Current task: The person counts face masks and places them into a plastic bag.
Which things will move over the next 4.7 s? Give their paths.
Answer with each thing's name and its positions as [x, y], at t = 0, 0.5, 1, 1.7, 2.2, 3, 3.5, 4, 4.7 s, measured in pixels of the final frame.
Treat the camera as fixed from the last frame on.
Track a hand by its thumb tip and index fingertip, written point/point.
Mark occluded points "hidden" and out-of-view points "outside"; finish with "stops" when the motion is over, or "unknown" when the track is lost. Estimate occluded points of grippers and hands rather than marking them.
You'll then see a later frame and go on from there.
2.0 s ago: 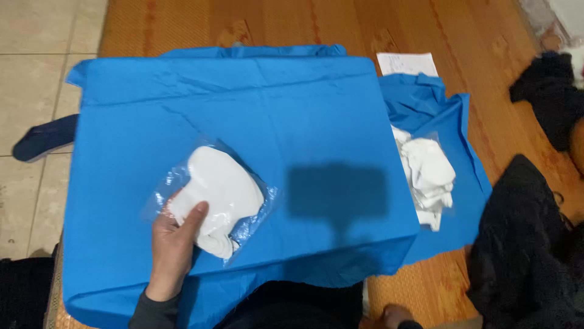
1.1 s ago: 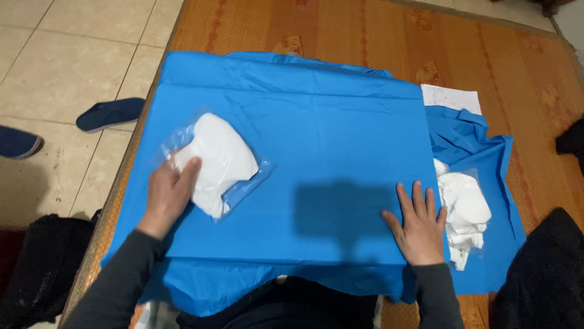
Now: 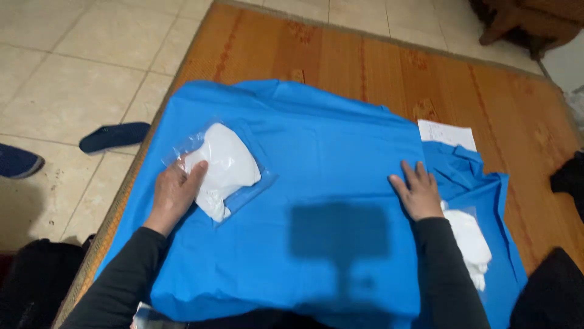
clear plastic bag: [220, 170] [221, 169] [285, 190] [230, 137] [206, 156] [207, 142] stops
bundle of white face masks: [224, 169] [225, 168] [289, 194] [310, 182] [376, 170] [384, 164] stops
white face mask: hidden hidden hidden hidden hidden [380, 156] [382, 158] [331, 170] [308, 180]
left hand: [203, 164]/[197, 156] [205, 161]/[199, 157] [279, 174]/[287, 160] [199, 99]/[210, 99] [223, 136]/[201, 104] [255, 167]/[262, 155] [254, 166]/[265, 154] [289, 177]/[284, 141] [275, 172]/[280, 163]
right hand: [393, 180]/[406, 162] [384, 165]/[399, 149] [310, 195]/[315, 162] [327, 187]/[332, 161] [389, 167]/[408, 151] [393, 165]/[411, 151] [397, 166]/[411, 154] [365, 167]/[368, 160] [333, 177]/[332, 165]

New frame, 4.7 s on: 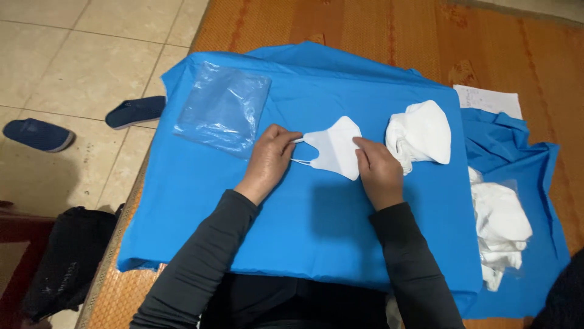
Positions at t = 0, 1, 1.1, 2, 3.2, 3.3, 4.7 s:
white face mask: [334, 149] [337, 161] [337, 161] [337, 161] [337, 161] [337, 161] hidden
white face mask: hidden [425, 131] [424, 131] [423, 128] [359, 136] [346, 137] [333, 150]
left hand: [295, 145]/[301, 135] [296, 142]/[296, 132] [296, 141]/[296, 131] [295, 144]/[295, 133] [317, 163]/[309, 117] [306, 149]/[305, 124] [295, 152]/[292, 134]
right hand: [358, 150]/[357, 137] [427, 149]/[460, 136] [424, 150]/[455, 137] [423, 152]/[454, 131] [387, 158]/[389, 146] [369, 160]/[376, 135] [426, 147]/[436, 131]

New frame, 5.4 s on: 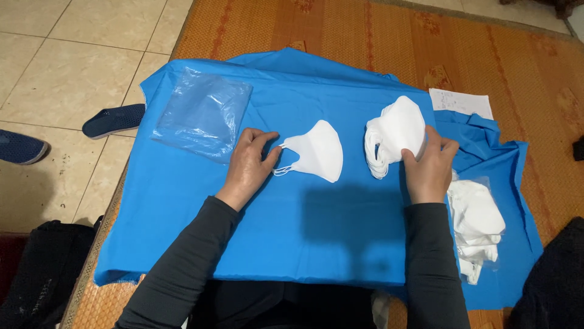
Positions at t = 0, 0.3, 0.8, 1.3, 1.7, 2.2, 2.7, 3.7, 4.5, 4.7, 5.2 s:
white face mask: [401, 126] [400, 124] [330, 139] [315, 150] [316, 150] [317, 157] [317, 157] [317, 157] [317, 157] hidden hidden
white face mask: hidden hidden hidden hidden hidden hidden [399, 132] [399, 129] [336, 135] [328, 142] [316, 150]
left hand: [280, 149]/[276, 135] [282, 149]/[278, 134] [285, 149]/[283, 123] [277, 150]/[281, 139] [274, 151]/[278, 140] [283, 150]/[277, 138] [284, 150]/[278, 140] [285, 151]/[279, 140] [293, 160]/[285, 119] [283, 149]/[281, 123] [277, 156]/[281, 140]
right hand: [403, 154]/[430, 129] [419, 140]/[423, 137] [350, 164]/[357, 136] [335, 172]/[338, 147] [335, 170]/[334, 155] [383, 154]/[392, 138] [405, 151]/[428, 130] [405, 153]/[424, 123] [363, 158]/[364, 141] [348, 164]/[357, 136] [337, 168]/[339, 147]

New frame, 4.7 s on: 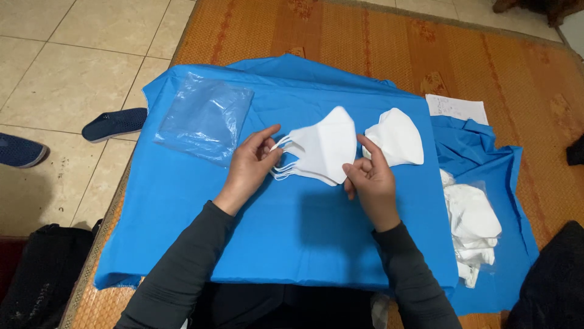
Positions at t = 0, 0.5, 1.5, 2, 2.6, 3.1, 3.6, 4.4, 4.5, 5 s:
white face mask: [326, 144] [314, 153] [313, 155] [313, 155] [313, 155] [313, 155] hidden hidden hidden hidden
white face mask: hidden hidden [392, 134] [396, 133] [384, 126] [322, 143] [315, 152] stops
left hand: [281, 152]/[279, 126] [275, 159]/[279, 143] [283, 154]/[276, 142] [284, 153]/[278, 142] [286, 154]/[280, 139] [280, 146]/[281, 126] [278, 156]/[280, 143] [282, 158]/[278, 139] stops
right hand: [346, 167]/[354, 138] [334, 171]/[337, 149] [394, 152]/[402, 136] [397, 157]/[421, 135] [407, 144]/[411, 138] [342, 166]/[347, 140] [335, 171]/[337, 149] [353, 169]/[355, 151] [382, 157]/[388, 139] [398, 155]/[425, 131]

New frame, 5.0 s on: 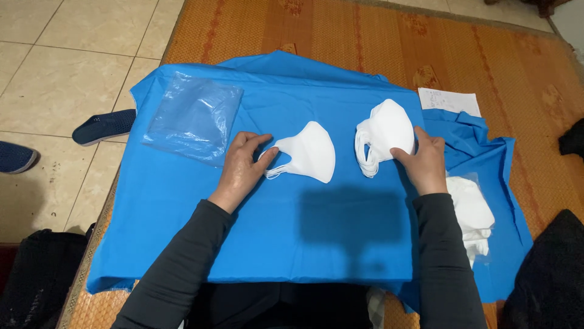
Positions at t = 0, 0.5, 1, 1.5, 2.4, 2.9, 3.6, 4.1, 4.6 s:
white face mask: [390, 129] [388, 127] [386, 126] [387, 125] [315, 139] [306, 152] [306, 157] stops
left hand: [278, 151]/[271, 138] [278, 152]/[272, 137] [278, 153]/[272, 138] [278, 153]/[272, 138] [282, 158]/[277, 124] [271, 155]/[273, 141] stops
right hand: [392, 152]/[418, 128] [392, 154]/[416, 124] [392, 152]/[409, 121] [395, 150]/[413, 121] [345, 158]/[347, 138] [331, 168]/[332, 147] [346, 165]/[346, 147] [397, 153]/[421, 130] [393, 156]/[417, 127]

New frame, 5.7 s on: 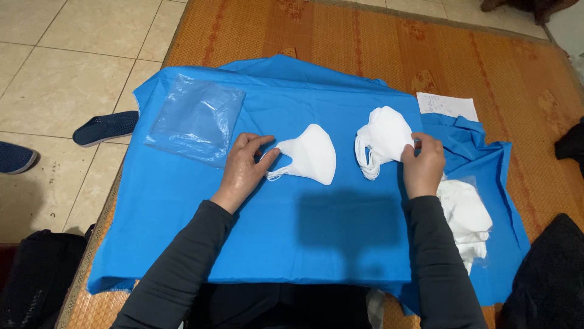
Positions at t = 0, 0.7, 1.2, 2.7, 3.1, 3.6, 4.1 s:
white face mask: [389, 134] [332, 134] [313, 150] [311, 156] stops
white face mask: hidden hidden [390, 136] [390, 136] [390, 134] [362, 128] [315, 146]
left hand: [279, 152]/[274, 139] [291, 165]/[280, 123] [273, 151]/[276, 138] [279, 152]/[272, 139] [279, 152]/[273, 139] [284, 157]/[279, 132] [268, 147]/[270, 129]
right hand: [409, 147]/[415, 135] [365, 151]/[368, 144] [338, 164]/[342, 144] [395, 157]/[418, 135] [393, 158]/[415, 133] [385, 147]/[387, 141] [339, 164]/[345, 142]

